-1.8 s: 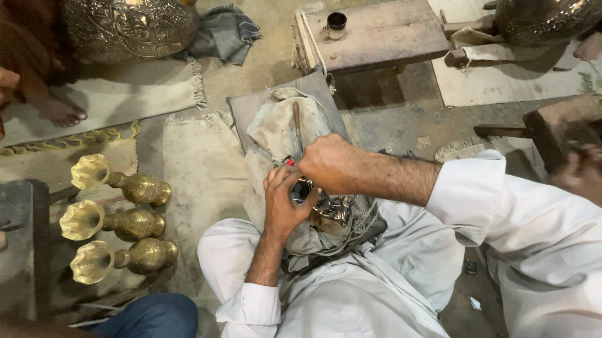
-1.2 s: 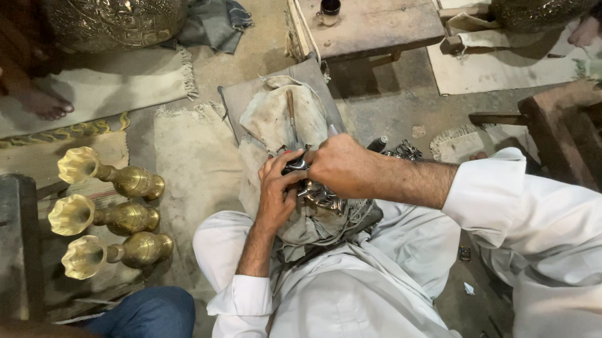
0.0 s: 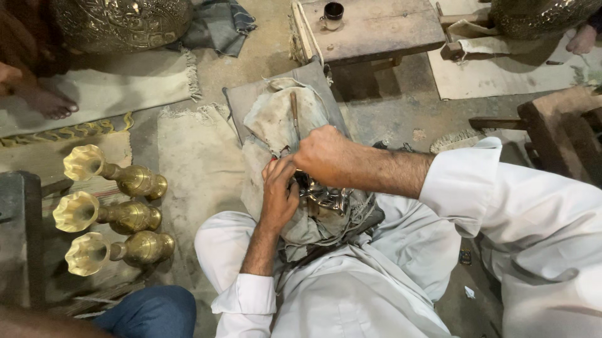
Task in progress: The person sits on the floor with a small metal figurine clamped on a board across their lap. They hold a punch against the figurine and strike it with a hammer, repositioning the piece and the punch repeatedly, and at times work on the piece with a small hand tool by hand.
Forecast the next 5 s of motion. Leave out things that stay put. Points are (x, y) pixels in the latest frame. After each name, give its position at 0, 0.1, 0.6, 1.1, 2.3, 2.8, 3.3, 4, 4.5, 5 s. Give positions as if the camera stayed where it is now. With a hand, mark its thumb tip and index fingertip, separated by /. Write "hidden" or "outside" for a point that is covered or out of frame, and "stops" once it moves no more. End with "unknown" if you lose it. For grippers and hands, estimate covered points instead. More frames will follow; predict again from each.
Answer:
shiny metal animal figurine with red tips: (315, 191) (315, 190) (315, 191) (315, 191) (313, 185) (308, 183) (314, 186) (323, 204) (332, 189) (309, 204)
short steel rod tool: hidden hidden hidden hidden (311, 156) (311, 156) (312, 155) (346, 162) (370, 166) (371, 176)
left hand: (296, 178)/(305, 152) (297, 178)/(306, 151) (298, 181)/(314, 163) (297, 179)/(311, 158) (294, 174)/(309, 147) (294, 176)/(308, 151) (293, 177)/(307, 150) (311, 170)/(303, 143) (338, 188)/(326, 163) (321, 213)/(305, 199)
right hand: (318, 167)/(315, 162) (316, 166)/(317, 161) (315, 169)/(316, 160) (316, 169)/(315, 162) (337, 171)/(334, 166) (334, 187)/(337, 188) (346, 183)/(338, 174) (307, 186)/(306, 179) (357, 175)/(355, 159) (371, 179)/(364, 168)

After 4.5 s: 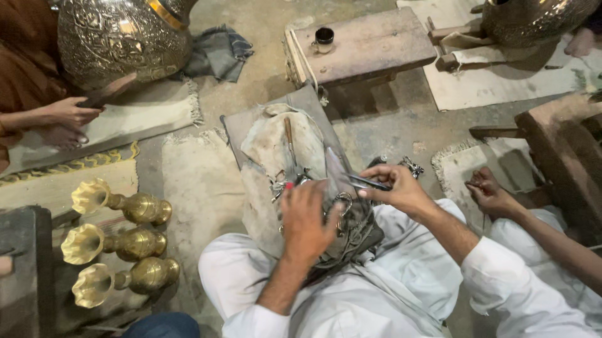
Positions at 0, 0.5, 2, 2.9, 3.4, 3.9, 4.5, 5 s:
shiny metal animal figurine with red tips: (331, 208) (308, 225) (287, 233) stops
short steel rod tool: (369, 183) (371, 192) (315, 200) (301, 199) hidden hidden (297, 205) (308, 200)
left hand: (337, 207)/(324, 183) (321, 234)/(303, 221) (266, 248)/(257, 238) (269, 248)/(263, 238) stops
right hand: (356, 193)/(354, 176) (371, 196)/(364, 185) (315, 207)/(309, 198) (310, 200)/(305, 196) (313, 203)/(311, 200) (311, 217)/(310, 214) (322, 209)/(320, 208) (315, 206)/(311, 197)

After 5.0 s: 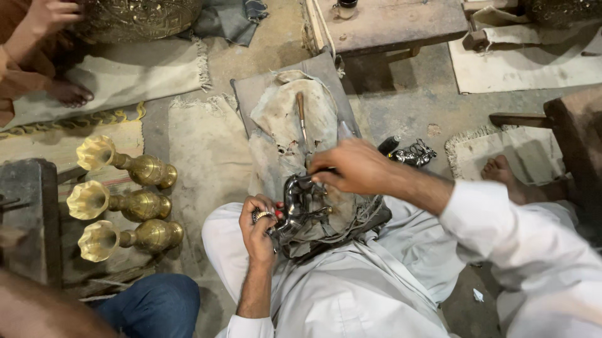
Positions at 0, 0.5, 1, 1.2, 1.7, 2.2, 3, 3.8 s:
shiny metal animal figurine with red tips: (294, 207) (281, 208) (276, 219) (275, 225) (292, 213) (292, 210) (302, 189) (308, 189)
short steel rod tool: (315, 175) (364, 179) (305, 142) (306, 160) (311, 168) (311, 168) hidden hidden
wooden-handled metal tool: (302, 118) (302, 118) (302, 118) (302, 118) (302, 118) (303, 128) (345, 165) (344, 167)
left hand: (271, 221)/(265, 210) (260, 224)/(251, 214) (252, 243)/(241, 235) (253, 247)/(241, 238) (270, 232)/(260, 222) (265, 220)/(261, 208) (271, 171)/(297, 148) (286, 157)/(300, 146)
right hand: (322, 181)/(318, 172) (355, 185)/(353, 166) (322, 157)/(310, 148) (319, 169)/(318, 160) (303, 127)/(309, 105) (297, 126)/(299, 109) (342, 170)/(340, 154) (330, 177)/(330, 169)

